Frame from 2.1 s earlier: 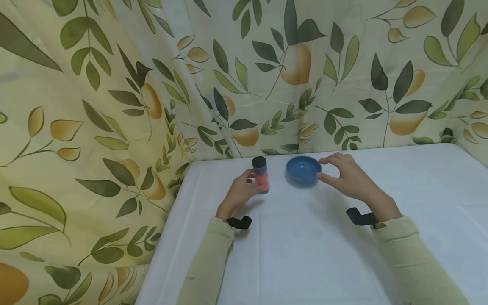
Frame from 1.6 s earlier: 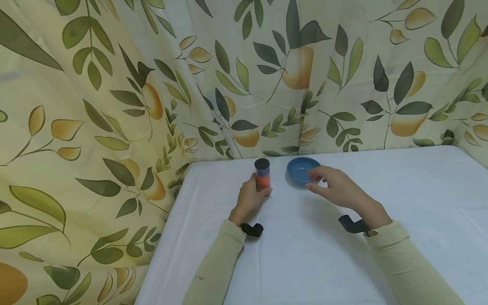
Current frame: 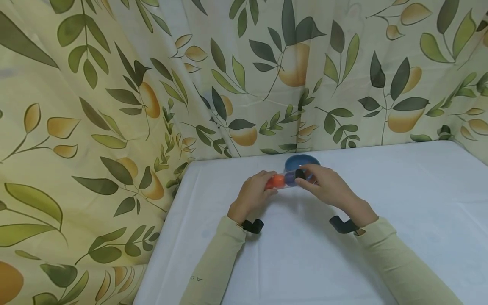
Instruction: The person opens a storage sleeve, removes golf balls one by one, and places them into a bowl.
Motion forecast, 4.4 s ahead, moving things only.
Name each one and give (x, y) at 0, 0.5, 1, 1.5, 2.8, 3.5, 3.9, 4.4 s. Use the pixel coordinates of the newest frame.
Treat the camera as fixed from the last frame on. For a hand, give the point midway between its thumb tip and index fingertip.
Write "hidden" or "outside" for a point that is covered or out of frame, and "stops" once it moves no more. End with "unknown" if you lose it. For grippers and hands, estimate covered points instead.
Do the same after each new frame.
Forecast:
clear plastic tube: (281, 180) (281, 181) (280, 181) (279, 182) (274, 181) (271, 176) stops
black round cap: (300, 175) (300, 177) (300, 177) (300, 178) (299, 176) (296, 196) (298, 196) (295, 200)
blue golf ball: (290, 178) (290, 180) (290, 181) (289, 181) (283, 180) (279, 174) stops
orange golf ball: (278, 180) (278, 181) (277, 182) (277, 183) (271, 182) stops
orange golf ball: (270, 183) (268, 184) (266, 184) (266, 185) (260, 183) stops
left hand: (286, 182) (284, 184) (284, 184) (284, 185) (277, 184) stops
right hand: (306, 176) (306, 179) (305, 178) (305, 180) (306, 179) (302, 196) (306, 196) (304, 200)

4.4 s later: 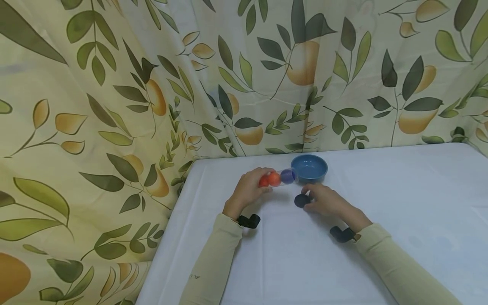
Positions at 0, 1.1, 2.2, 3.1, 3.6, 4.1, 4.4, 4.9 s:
blue golf ball: (287, 176) (292, 180) (303, 183) (308, 174) (318, 169) (322, 167) (318, 162) (315, 162)
orange golf ball: (274, 179) (277, 180) (288, 182) (277, 177) (277, 177) (275, 175) (274, 171) (277, 170)
left hand: (282, 181) (285, 181) (284, 180) (283, 179) (283, 179) (282, 177) (281, 174) (282, 171)
right hand: (311, 201) (307, 180) (308, 184) (315, 175) (324, 169) (329, 166) (325, 162) (322, 160)

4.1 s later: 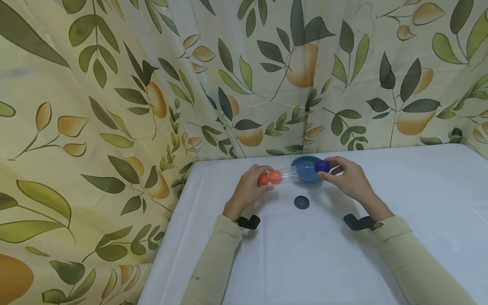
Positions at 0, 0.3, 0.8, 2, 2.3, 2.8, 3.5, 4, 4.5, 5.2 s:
blue golf ball: (322, 168) (318, 163) (314, 163) (311, 168) (308, 172) stops
orange golf ball: (275, 176) (274, 172) (277, 171) (276, 173) (276, 173) (276, 173) (277, 174) (293, 176) (296, 175) (299, 175)
orange golf ball: (263, 179) (262, 176) (266, 174) (265, 175) (265, 175) (264, 175) (265, 175) (279, 175) stops
right hand: (328, 167) (325, 163) (321, 161) (319, 167) (320, 166) (316, 161) (308, 172) (305, 175) stops

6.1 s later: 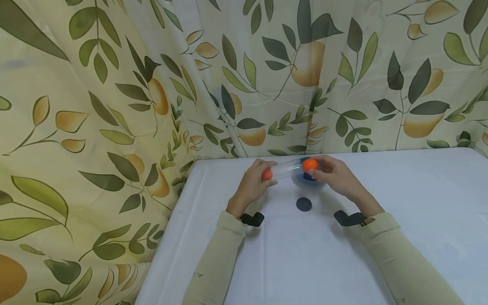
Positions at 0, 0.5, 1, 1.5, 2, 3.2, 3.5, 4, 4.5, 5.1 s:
orange golf ball: (310, 166) (321, 162) (324, 164) (322, 165) (319, 162) (314, 169) stops
right hand: (317, 165) (327, 162) (331, 163) (329, 165) (327, 162) (328, 164) (330, 161) (318, 169) (310, 171) (308, 176)

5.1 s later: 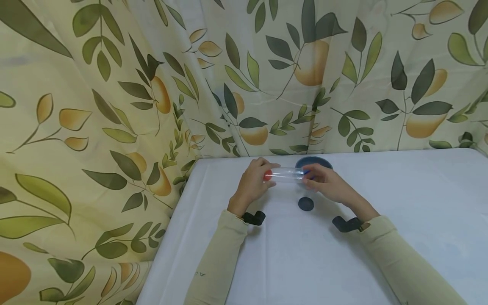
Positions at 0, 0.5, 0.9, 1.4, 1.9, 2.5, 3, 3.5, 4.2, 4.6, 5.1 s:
orange golf ball: (268, 175) (274, 174) (301, 177) (301, 177) (303, 177) (308, 175) (313, 171) (319, 166) (324, 162) stops
right hand: (311, 175) (310, 177) (310, 178) (310, 179) (312, 177) (316, 177) (321, 172) (327, 167) (332, 161) (332, 162) (328, 162)

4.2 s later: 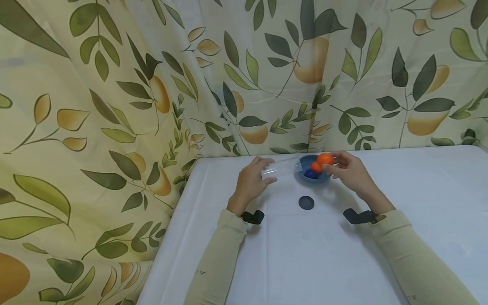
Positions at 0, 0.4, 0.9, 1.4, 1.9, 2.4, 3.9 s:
orange golf ball: (325, 160) (325, 161) (321, 161) (316, 159) (311, 160) (308, 162) (307, 168)
right hand: (333, 159) (333, 160) (329, 160) (323, 158) (319, 159) (318, 161) (335, 165)

